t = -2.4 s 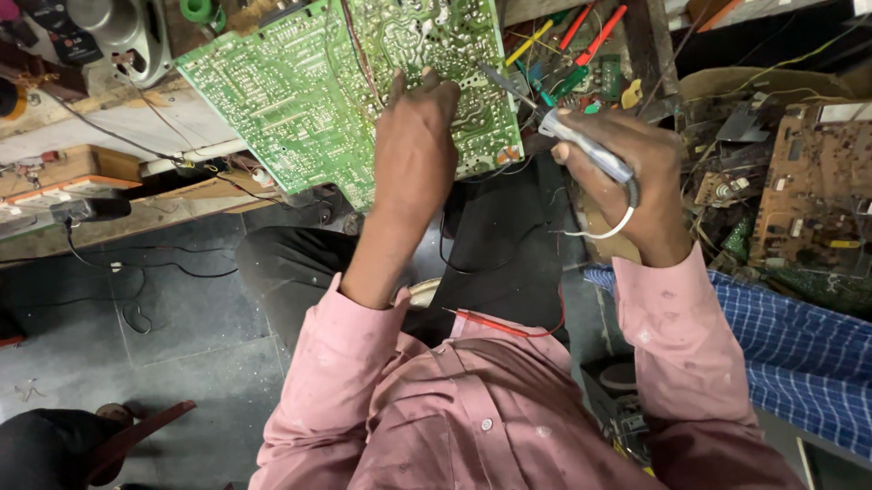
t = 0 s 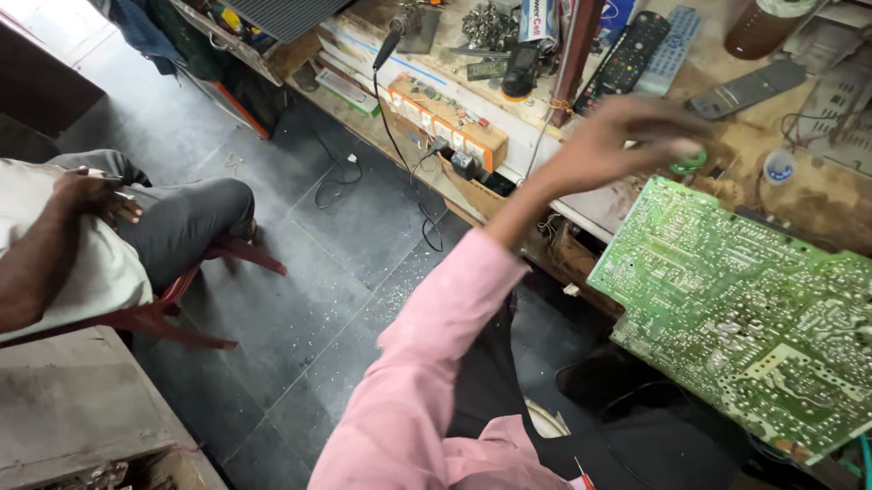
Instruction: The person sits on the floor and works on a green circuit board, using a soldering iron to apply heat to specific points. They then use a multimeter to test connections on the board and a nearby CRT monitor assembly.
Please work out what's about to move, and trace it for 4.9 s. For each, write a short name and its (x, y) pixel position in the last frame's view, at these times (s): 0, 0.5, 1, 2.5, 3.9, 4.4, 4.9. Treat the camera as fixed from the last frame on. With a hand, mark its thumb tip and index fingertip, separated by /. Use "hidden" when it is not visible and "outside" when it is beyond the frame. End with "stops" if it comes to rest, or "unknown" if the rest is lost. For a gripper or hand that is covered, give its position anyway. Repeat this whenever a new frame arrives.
black soldering iron: (391, 39) (379, 45) hidden outside outside outside outside
left hand: (677, 158)/(694, 133) (360, 79)/(359, 68) (358, 62)/(353, 44) outside outside outside (853, 313)/(849, 300)

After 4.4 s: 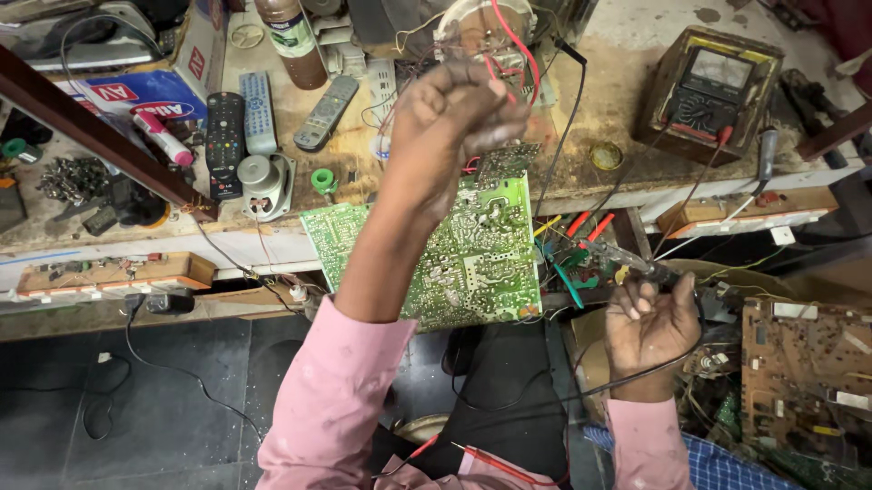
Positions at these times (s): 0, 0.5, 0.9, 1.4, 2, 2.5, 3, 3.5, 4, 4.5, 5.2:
black soldering iron: (654, 272) (628, 237) (624, 232) (619, 235) (586, 264) (590, 258) (596, 252) (601, 245) (624, 232) (634, 204) (708, 223)
left hand: (490, 92)/(490, 79) (458, 202)/(453, 194) (509, 197)/(503, 185) (520, 190)/(520, 183) (526, 187)/(524, 181) unknown
right hand: (695, 279)/(661, 283) (663, 254)/(658, 234) (651, 252)/(653, 230) (643, 259)/(647, 239) (594, 298)/(607, 274) unknown

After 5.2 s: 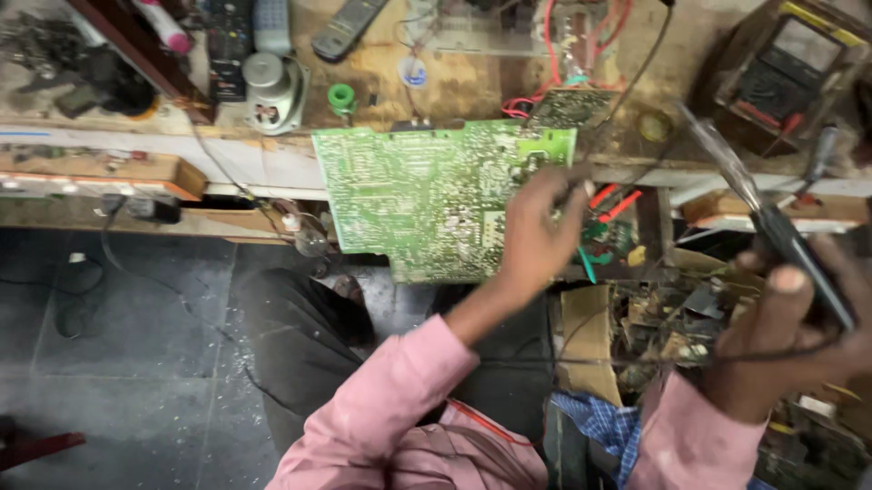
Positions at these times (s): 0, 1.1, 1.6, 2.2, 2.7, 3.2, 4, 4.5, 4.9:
black soldering iron: (774, 229) outside hidden hidden hidden hidden hidden hidden outside
green-handled screwdriver: hidden hidden hidden (592, 250) (592, 250) (582, 260) (752, 227) (744, 140) (627, 24)
red-handled pliers: (610, 203) (610, 203) (610, 203) (594, 209) (609, 229) (617, 228) stops
left hand: (589, 196)/(589, 177) outside unknown
right hand: (787, 279)/(805, 250) (428, 316)/(427, 281) (495, 312)/(498, 285) (611, 219)/(598, 192) (616, 235)/(615, 208) (594, 271)/(589, 257) (745, 240)/(739, 226) (700, 144)/(697, 153) (592, 51)/(580, 23)

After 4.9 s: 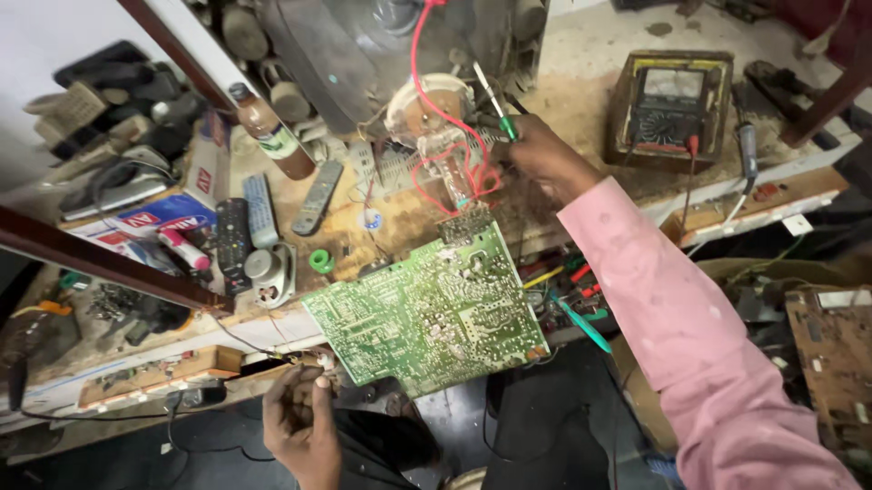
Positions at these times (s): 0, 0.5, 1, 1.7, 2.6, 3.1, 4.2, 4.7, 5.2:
green-handled screwdriver: (507, 125) (698, 38) (630, 47) (549, 47) (504, 75) (488, 60) (470, 65) (452, 16) outside
thin dark wire: hidden (596, 81) (553, 32) hidden hidden (453, 75) (440, 73) (420, 80) (432, 78)
left hand: (319, 383)/(296, 370) (265, 351)/(237, 344) (453, 160)/(436, 130) (360, 58)/(362, 50) (399, 76)/(396, 77) (399, 72)/(396, 75) (389, 72)/(386, 71) (381, 82)/(378, 80) (400, 62)/(396, 74)
right hand: (493, 150)/(476, 134) (634, 43)/(632, 27) (579, 59)/(575, 49) (541, 73)/(553, 62) (513, 95)/(511, 83) (503, 79)/(505, 63) (485, 82)/(490, 82) (475, 28)/(489, 32) (460, 6)/(483, 11)

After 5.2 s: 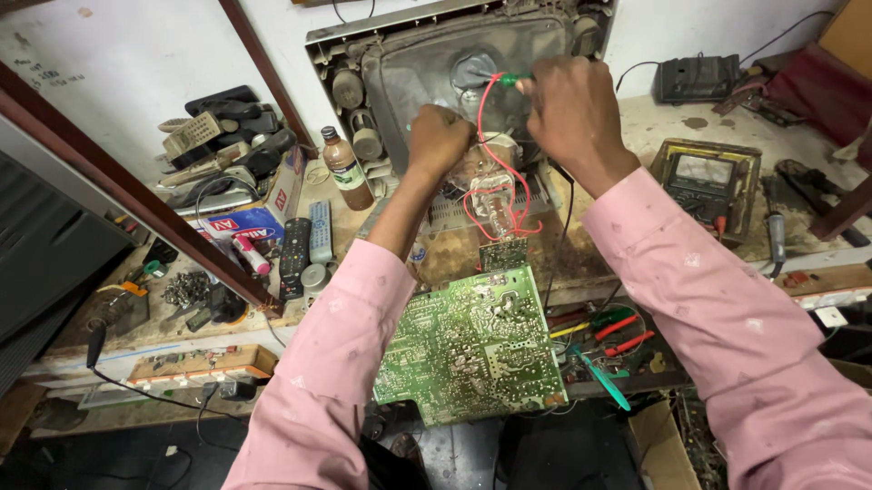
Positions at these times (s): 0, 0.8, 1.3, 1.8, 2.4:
green-handled screwdriver: (510, 79) (506, 96) (501, 85) (513, 98) (502, 91)
right hand: (525, 88)/(543, 94) (523, 114)/(537, 118) (513, 101)/(538, 102) (534, 115)/(547, 119) (526, 116)/(536, 112)

